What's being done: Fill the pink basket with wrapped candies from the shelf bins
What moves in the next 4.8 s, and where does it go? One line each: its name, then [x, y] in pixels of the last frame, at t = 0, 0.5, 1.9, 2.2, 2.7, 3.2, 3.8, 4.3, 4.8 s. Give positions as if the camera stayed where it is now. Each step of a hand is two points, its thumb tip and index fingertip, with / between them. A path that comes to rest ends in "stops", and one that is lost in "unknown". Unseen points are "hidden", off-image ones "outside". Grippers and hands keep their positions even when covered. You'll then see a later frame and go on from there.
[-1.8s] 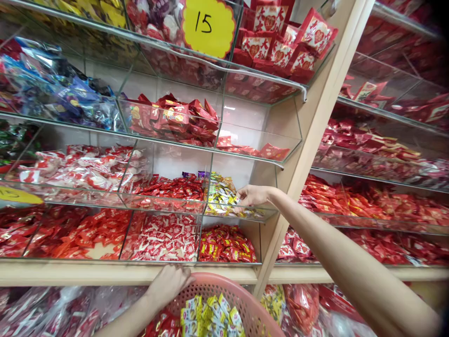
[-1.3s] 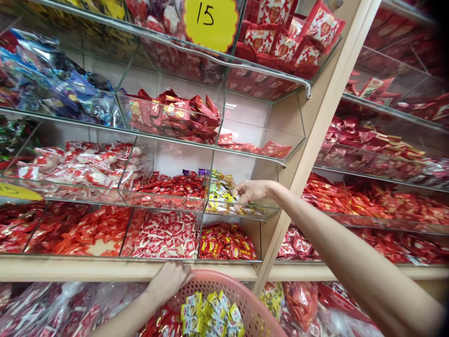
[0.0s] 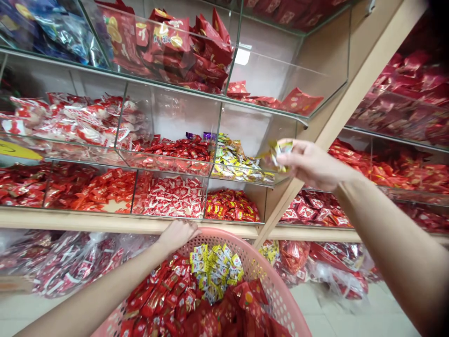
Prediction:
pink plastic basket: [205, 295] [197, 288] [210, 266] [210, 264] stops
right hand: [271, 160]/[265, 158] [214, 284]/[209, 275] [239, 171]/[243, 166] [246, 174]/[247, 167] [228, 162]/[233, 156] [227, 159]/[236, 157] [235, 173]/[236, 169] [233, 164]/[240, 164] [217, 167]/[228, 158]

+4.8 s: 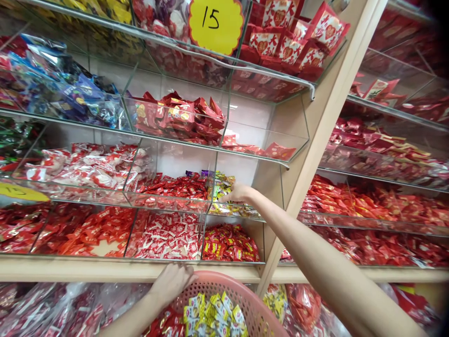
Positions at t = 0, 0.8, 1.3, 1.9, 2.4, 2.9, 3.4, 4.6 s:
pink plastic basket: [209, 317] [207, 331] outside outside outside outside outside [206, 314]
handful of yellow-and-white candies: hidden hidden [229, 192] [234, 259] hidden hidden hidden hidden
right hand: [216, 203]/[226, 194] [219, 205]/[227, 199] [224, 199]/[230, 196] [235, 275]/[237, 271] [215, 324]/[215, 309] [213, 315]/[215, 302] [217, 286]/[215, 275] [237, 202]/[229, 194]

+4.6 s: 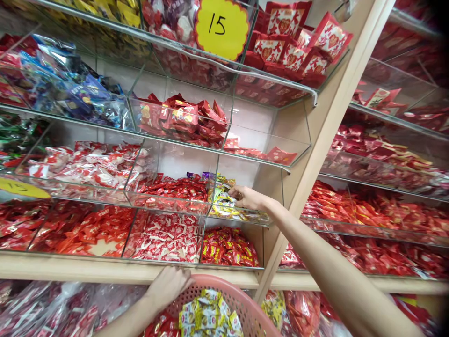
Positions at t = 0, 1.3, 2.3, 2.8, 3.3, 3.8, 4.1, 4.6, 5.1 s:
pink plastic basket: [203, 319] [205, 315] [204, 309] [204, 308] [206, 327] outside outside outside [203, 336]
handful of yellow-and-white candies: hidden hidden [245, 193] [247, 200] [245, 199] [266, 220] [242, 309] hidden hidden
right hand: [238, 205]/[230, 197] [251, 211]/[243, 206] [243, 203]/[243, 199] [242, 213]/[240, 206] [239, 207]/[241, 205] [256, 228]/[254, 227] [238, 321]/[245, 318] [243, 334]/[230, 307] [228, 316]/[220, 300]

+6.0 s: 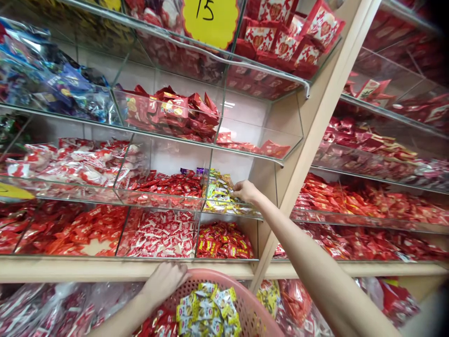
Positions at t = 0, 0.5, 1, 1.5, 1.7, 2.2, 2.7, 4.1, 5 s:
pink plastic basket: [203, 315] [202, 316] [203, 316] [203, 317] [203, 316] [202, 316] [203, 315] [203, 315] outside
right hand: [232, 197]/[233, 194] [228, 197]/[230, 192] [219, 202]/[224, 198] [227, 205]/[226, 199] [226, 202]/[225, 197] [228, 204]/[225, 197] [225, 208]/[227, 193] [212, 208]/[221, 200] [215, 202]/[221, 197]

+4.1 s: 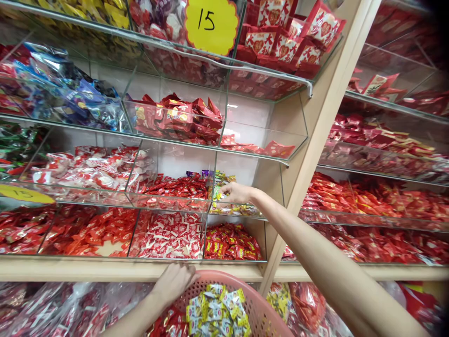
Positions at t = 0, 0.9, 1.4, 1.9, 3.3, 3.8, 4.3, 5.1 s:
pink plastic basket: [213, 316] outside outside outside outside outside outside outside
handful of yellow-and-white candies: hidden [225, 194] [247, 180] [226, 317] hidden hidden hidden hidden
left hand: [197, 274]/[190, 273] [199, 275]/[191, 275] [200, 275]/[191, 276] [199, 276]/[191, 276] outside outside/[133, 334] [197, 282]/[189, 295] [195, 282]/[187, 293]
right hand: [218, 210]/[227, 201] [221, 204]/[226, 199] [241, 186]/[241, 184] outside/[224, 335] unknown

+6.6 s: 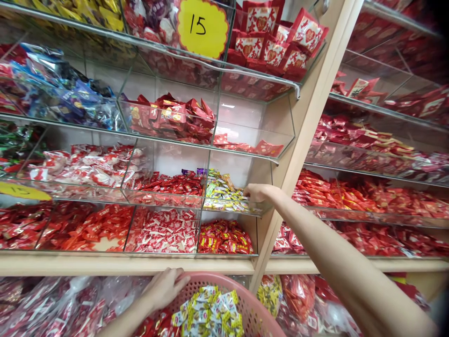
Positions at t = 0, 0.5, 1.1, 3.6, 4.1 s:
pink plastic basket: [202, 316] [201, 315] [202, 314] outside outside
right hand: [253, 208]/[247, 203] [256, 205]/[246, 200] [251, 202]/[243, 194] [223, 193]/[232, 189] [245, 215]/[242, 211]

